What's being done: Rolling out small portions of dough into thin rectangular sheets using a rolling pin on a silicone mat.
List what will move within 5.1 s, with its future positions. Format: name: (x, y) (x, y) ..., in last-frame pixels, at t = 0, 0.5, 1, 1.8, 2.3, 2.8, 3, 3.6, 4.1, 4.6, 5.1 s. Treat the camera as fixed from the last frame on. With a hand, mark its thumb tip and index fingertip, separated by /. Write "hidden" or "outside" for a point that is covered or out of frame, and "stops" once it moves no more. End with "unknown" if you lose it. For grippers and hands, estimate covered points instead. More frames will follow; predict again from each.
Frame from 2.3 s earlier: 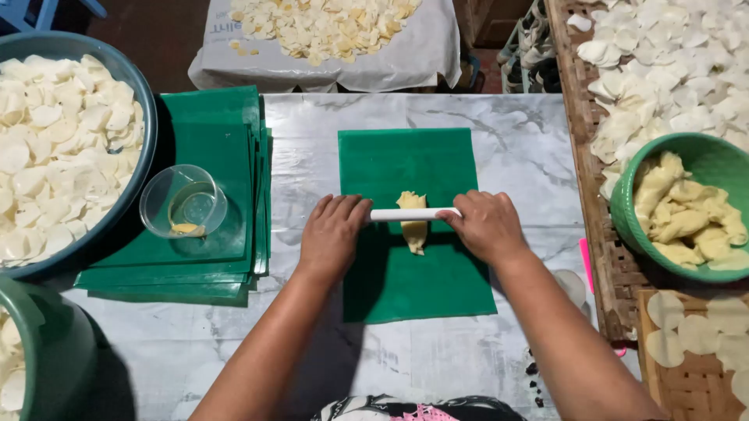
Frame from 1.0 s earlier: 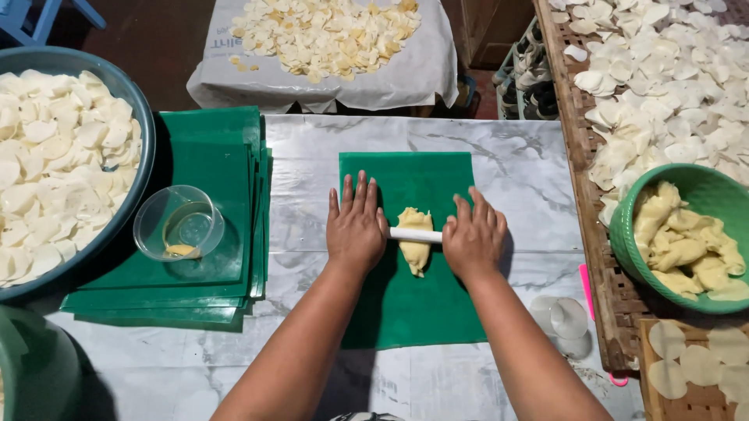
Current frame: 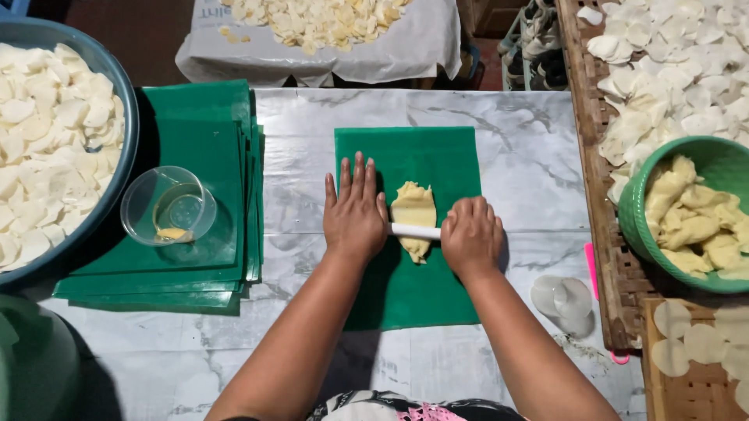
white rolling pin: (414, 232) (414, 232) (410, 220) (409, 192) (409, 214) (413, 246) (410, 231) (411, 232) (415, 235) (411, 245) (409, 225)
left hand: (383, 196)/(370, 163) (384, 216)/(373, 182) (380, 187)/(363, 154) (381, 142)/(362, 115) (382, 194)/(368, 167) (383, 247)/(367, 218) (382, 216)/(366, 188) (383, 215)/(371, 187) (383, 207)/(371, 175) (380, 224)/(372, 193) (376, 180)/(358, 151)
right hand: (449, 214)/(458, 214) (444, 226)/(462, 196) (429, 188)/(447, 157) (427, 150)/(445, 121) (423, 216)/(436, 181) (435, 260)/(455, 224) (435, 215)/(449, 183) (435, 208)/(451, 223) (449, 208)/(457, 181) (438, 227)/(454, 197) (430, 179)/(448, 149)

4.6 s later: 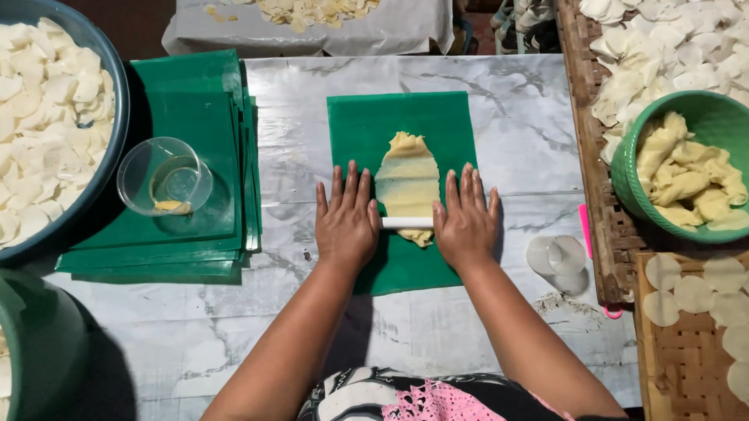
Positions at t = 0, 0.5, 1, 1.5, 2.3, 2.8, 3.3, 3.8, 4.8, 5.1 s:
white rolling pin: (407, 222) (404, 202) (414, 223) (412, 226) (408, 237) (405, 213) (409, 244) (405, 200) (404, 179) (410, 193)
left hand: (375, 202)/(366, 171) (370, 156)/(350, 127) (384, 231)/(374, 199) (379, 232)/(372, 207) (368, 222)/(354, 190) (371, 189)/(352, 159) (370, 229)/(356, 198) (363, 141)/(340, 116) (368, 110)/(341, 76) (374, 144)/(347, 113)
right hand: (434, 203)/(450, 172) (425, 155)/(443, 123) (443, 224)/(457, 193) (436, 232)/(452, 208) (431, 220)/(453, 187) (428, 187)/(441, 151) (429, 249)/(451, 209) (425, 156)/(439, 121) (426, 114)/(447, 81) (434, 155)/(446, 122)

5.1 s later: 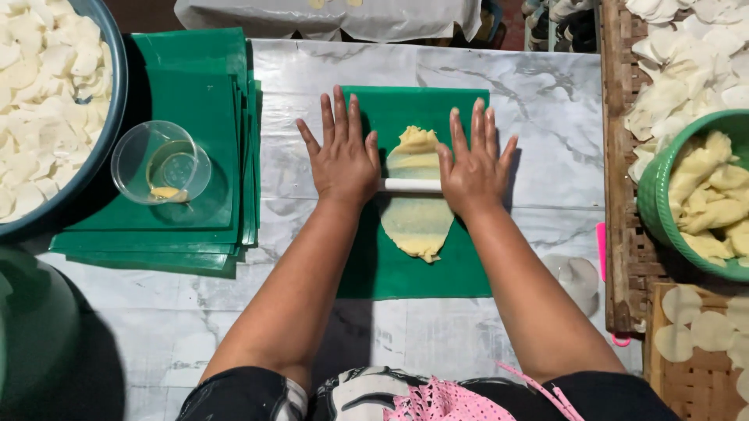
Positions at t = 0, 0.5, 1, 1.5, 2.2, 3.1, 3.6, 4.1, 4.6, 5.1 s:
white rolling pin: (412, 185) (420, 196) (454, 182) (422, 218) (415, 196) (418, 223) (412, 176) (412, 217) (416, 226) (417, 248)
left hand: (378, 132)/(352, 99) (416, 264)/(415, 231) (395, 187)/(382, 168) (378, 201)/(368, 168) (375, 158)/(357, 125) (380, 215)/(370, 180) (372, 124)/(351, 90) (373, 217)/(360, 183) (377, 198)/(364, 163) (381, 246)/(372, 210)
right hand: (439, 147)/(454, 113) (463, 231)/(467, 212) (500, 221)/(510, 200) (447, 218)/(465, 182) (442, 164)/(457, 133) (439, 224)/(464, 189) (436, 127)/(456, 94) (441, 216)/(459, 181) (447, 201)/(456, 169) (447, 250)/(465, 212)

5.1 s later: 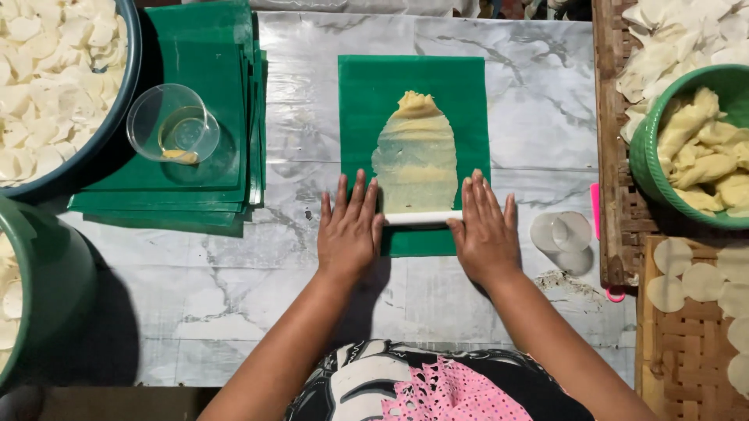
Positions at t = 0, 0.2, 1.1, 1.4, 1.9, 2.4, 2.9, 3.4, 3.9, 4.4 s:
white rolling pin: (419, 218) (417, 187) (417, 240) (415, 215) (411, 151) (413, 134) (413, 117) (414, 125) (417, 118) (474, 87)
left hand: (383, 216)/(374, 181) (377, 153)/(364, 121) (372, 256)/(375, 224) (363, 225)/(367, 203) (371, 111)/(358, 78) (370, 119)/(356, 91) (374, 80)/(357, 45) (373, 104)/(359, 71) (386, 103)/(376, 72) (391, 43)/(385, 23)
right hand: (448, 219)/(466, 182) (444, 156)/(458, 124) (449, 247)/(455, 214) (456, 234)/(457, 203) (435, 116)/(448, 80) (431, 134)/(452, 103) (436, 85)/(455, 58) (435, 115)/(461, 81) (426, 128)/(442, 89) (509, 148)/(512, 115)

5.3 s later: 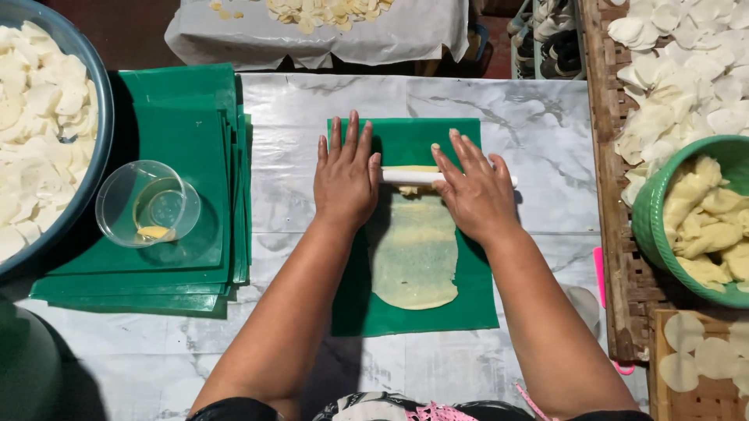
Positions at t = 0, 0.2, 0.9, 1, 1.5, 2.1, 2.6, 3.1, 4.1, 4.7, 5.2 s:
white rolling pin: (435, 178) (431, 166) (430, 166) (431, 177) (427, 189) (423, 199) (421, 182) (421, 211) (417, 209) (420, 197) (417, 170)
left hand: (378, 156)/(369, 125) (375, 140)/(363, 112) (377, 142)/(362, 111) (380, 172)/(367, 137) (374, 172)/(359, 148) (372, 185)/(357, 151) (368, 161)/(357, 125) (369, 209)/(357, 174) (370, 174)/(356, 140) (377, 202)/(380, 176) (382, 168)/(383, 140)
right hand: (436, 183)/(432, 152) (431, 157)/(443, 128) (432, 155)/(451, 121) (437, 184)/(446, 149) (434, 194)/(441, 157) (421, 197)/(438, 161) (429, 174)/(444, 143) (429, 225)/(447, 186) (426, 186)/(445, 150) (452, 210)/(450, 194) (430, 169)/(445, 138)

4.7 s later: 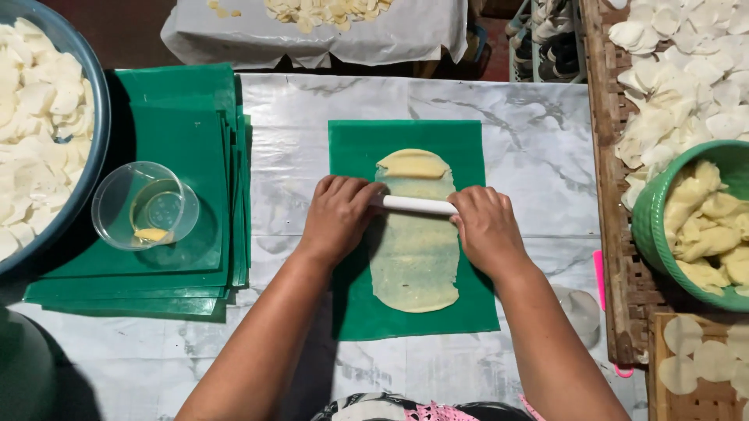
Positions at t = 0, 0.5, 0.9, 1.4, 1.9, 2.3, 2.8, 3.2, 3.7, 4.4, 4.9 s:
white rolling pin: (421, 206) (419, 179) (414, 169) (415, 148) (412, 186) (412, 154) (412, 178) (467, 178) (489, 124) (420, 151) (414, 160)
left hand: (378, 211)/(381, 185) (383, 178)/(385, 149) (382, 155)/(367, 125) (370, 107)/(356, 70) (367, 188)/(352, 153) (367, 117)/(349, 86) (363, 170)/(353, 138) (403, 155)/(412, 123) (402, 185)/(419, 169) (378, 142)/(365, 113) (374, 178)/(353, 145)
right hand: (453, 218)/(451, 203) (431, 178)/(446, 146) (427, 160)/(451, 126) (429, 106)/(444, 73) (431, 198)/(455, 161) (428, 117)/(446, 91) (430, 191)/(436, 155) (500, 223)/(506, 209) (515, 186)/(526, 162) (442, 153)/(447, 122) (435, 156)/(452, 120)

